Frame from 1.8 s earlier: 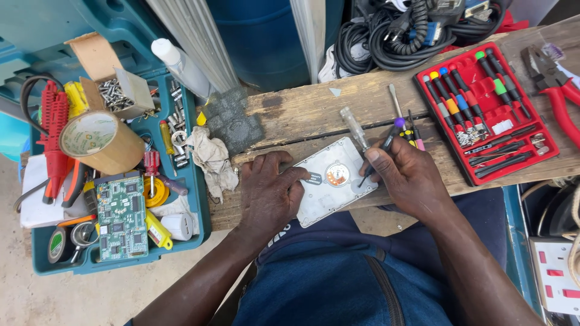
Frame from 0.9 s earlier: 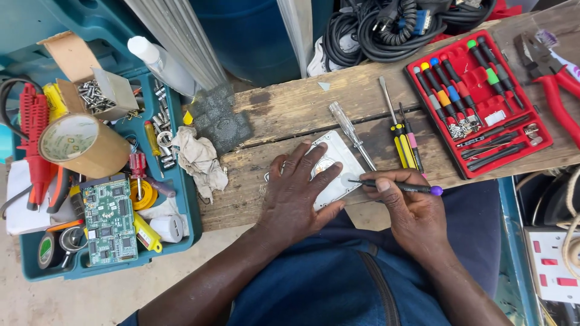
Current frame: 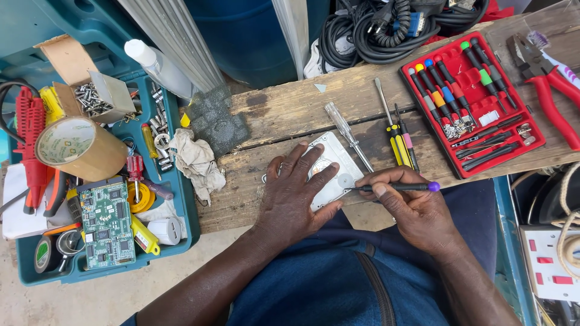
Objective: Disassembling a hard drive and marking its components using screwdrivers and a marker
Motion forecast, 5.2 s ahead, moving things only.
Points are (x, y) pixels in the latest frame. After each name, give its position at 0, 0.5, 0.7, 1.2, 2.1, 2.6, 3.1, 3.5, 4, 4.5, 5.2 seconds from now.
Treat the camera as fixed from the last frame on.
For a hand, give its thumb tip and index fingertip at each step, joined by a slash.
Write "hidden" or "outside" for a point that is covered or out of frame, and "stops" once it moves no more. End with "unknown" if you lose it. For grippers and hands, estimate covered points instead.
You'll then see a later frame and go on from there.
black precision screwdriver with purple cap: (395, 187) (393, 178) (388, 168) (359, 149) (366, 142) (369, 143) (382, 144) (378, 153) (389, 167) (396, 182) (386, 208)
right hand: (375, 186)/(369, 183) (378, 175)/(372, 172) (369, 162)/(363, 159) (344, 152)/(347, 159) (349, 142)/(347, 150) (353, 142)/(350, 151) (363, 141)/(361, 148) (360, 148)/(357, 157) (378, 163)/(376, 165) (378, 179)/(380, 172) (363, 204)/(364, 194)

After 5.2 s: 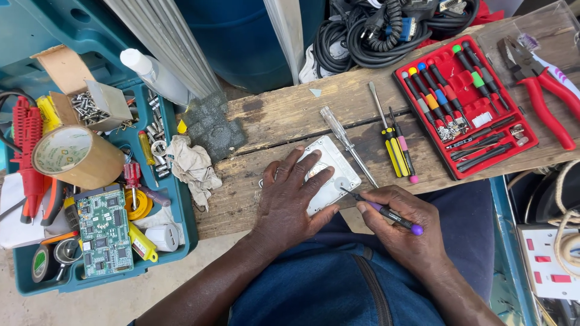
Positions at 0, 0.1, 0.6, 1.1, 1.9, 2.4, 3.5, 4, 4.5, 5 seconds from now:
black precision screwdriver with purple cap: (383, 210) (381, 213) (378, 216) (371, 221) (378, 203) (363, 213) (368, 148) (351, 148) (355, 149) (357, 153)
left hand: (338, 207)/(331, 171) (338, 207)/(331, 171) (337, 207)/(326, 168) (336, 205)/(326, 168) (336, 202)/(325, 164) (335, 203)/(325, 164) (324, 209)/(325, 167) stops
right hand: (360, 207)/(360, 197) (358, 210)/(361, 198) (357, 207)/(361, 197) (352, 208)/(356, 202) (354, 195)/(356, 185) (341, 199)/(344, 190) (356, 165)/(361, 190) (340, 171)/(336, 175) (346, 164)/(340, 172) (346, 168)/(337, 175)

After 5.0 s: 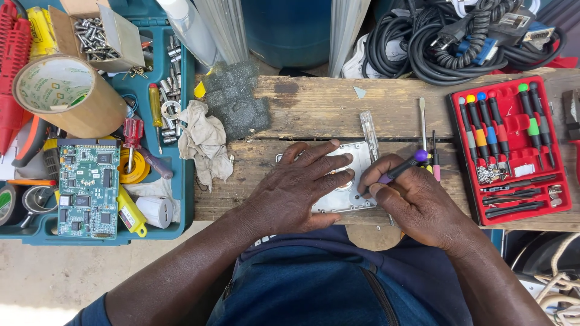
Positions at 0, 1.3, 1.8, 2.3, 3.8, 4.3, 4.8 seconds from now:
black precision screwdriver with purple cap: (393, 174) (413, 197) (442, 216) (376, 235) (351, 212) (345, 205) (347, 201)
left hand: (336, 223)/(351, 178) (338, 218)/(354, 176) (319, 182)/(331, 141) (292, 170)/(300, 152) (301, 172)/(305, 162) stops
right hand: (376, 187)/(363, 190) (390, 202)/(377, 199) (409, 206)/(406, 194) (360, 234)/(360, 218) (337, 207)/(335, 196) (330, 201)/(326, 191) (337, 199)/(331, 191)

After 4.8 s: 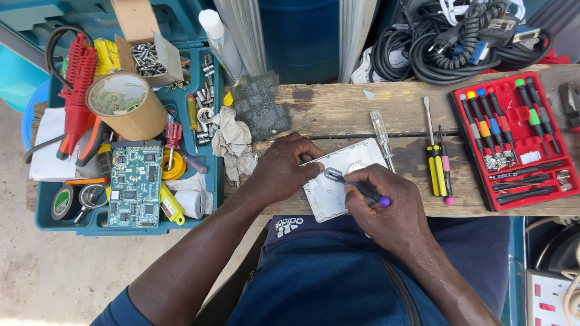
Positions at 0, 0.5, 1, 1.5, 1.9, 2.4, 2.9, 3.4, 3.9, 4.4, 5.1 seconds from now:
black precision screwdriver with purple cap: (361, 187) (368, 187) (380, 191) (374, 190) (377, 183) (380, 187) (384, 187) (394, 191) (397, 189) (381, 189) (369, 184)
left hand: (319, 168)/(321, 159) (319, 168)/(321, 160) (318, 168)/(320, 160) (319, 168)/(320, 160) (317, 166)/(321, 159) (316, 165)/(320, 154) (328, 176)/(329, 174) (333, 178)/(325, 180) (336, 185)/(324, 185) (314, 170)/(314, 166) (319, 163)/(320, 164)
right hand: (351, 186)/(346, 179) (362, 185)/(353, 179) (372, 191)/(365, 183) (366, 188)/(358, 180) (369, 185)/(363, 176) (373, 186)/(366, 177) (368, 191)/(359, 181) (381, 194)/(377, 186) (386, 189)/(382, 181) (368, 187)/(370, 177) (355, 183)/(354, 173)

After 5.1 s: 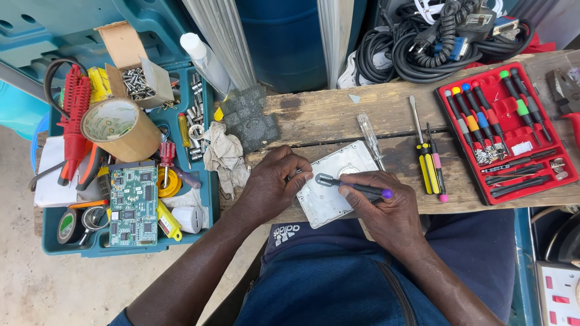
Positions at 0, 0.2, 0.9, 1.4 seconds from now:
black precision screwdriver with purple cap: (357, 187) (358, 184) (373, 181) (399, 175)
right hand: (343, 186)/(342, 177) (342, 184)/(339, 174) (355, 180)/(357, 172) (390, 171)/(384, 165)

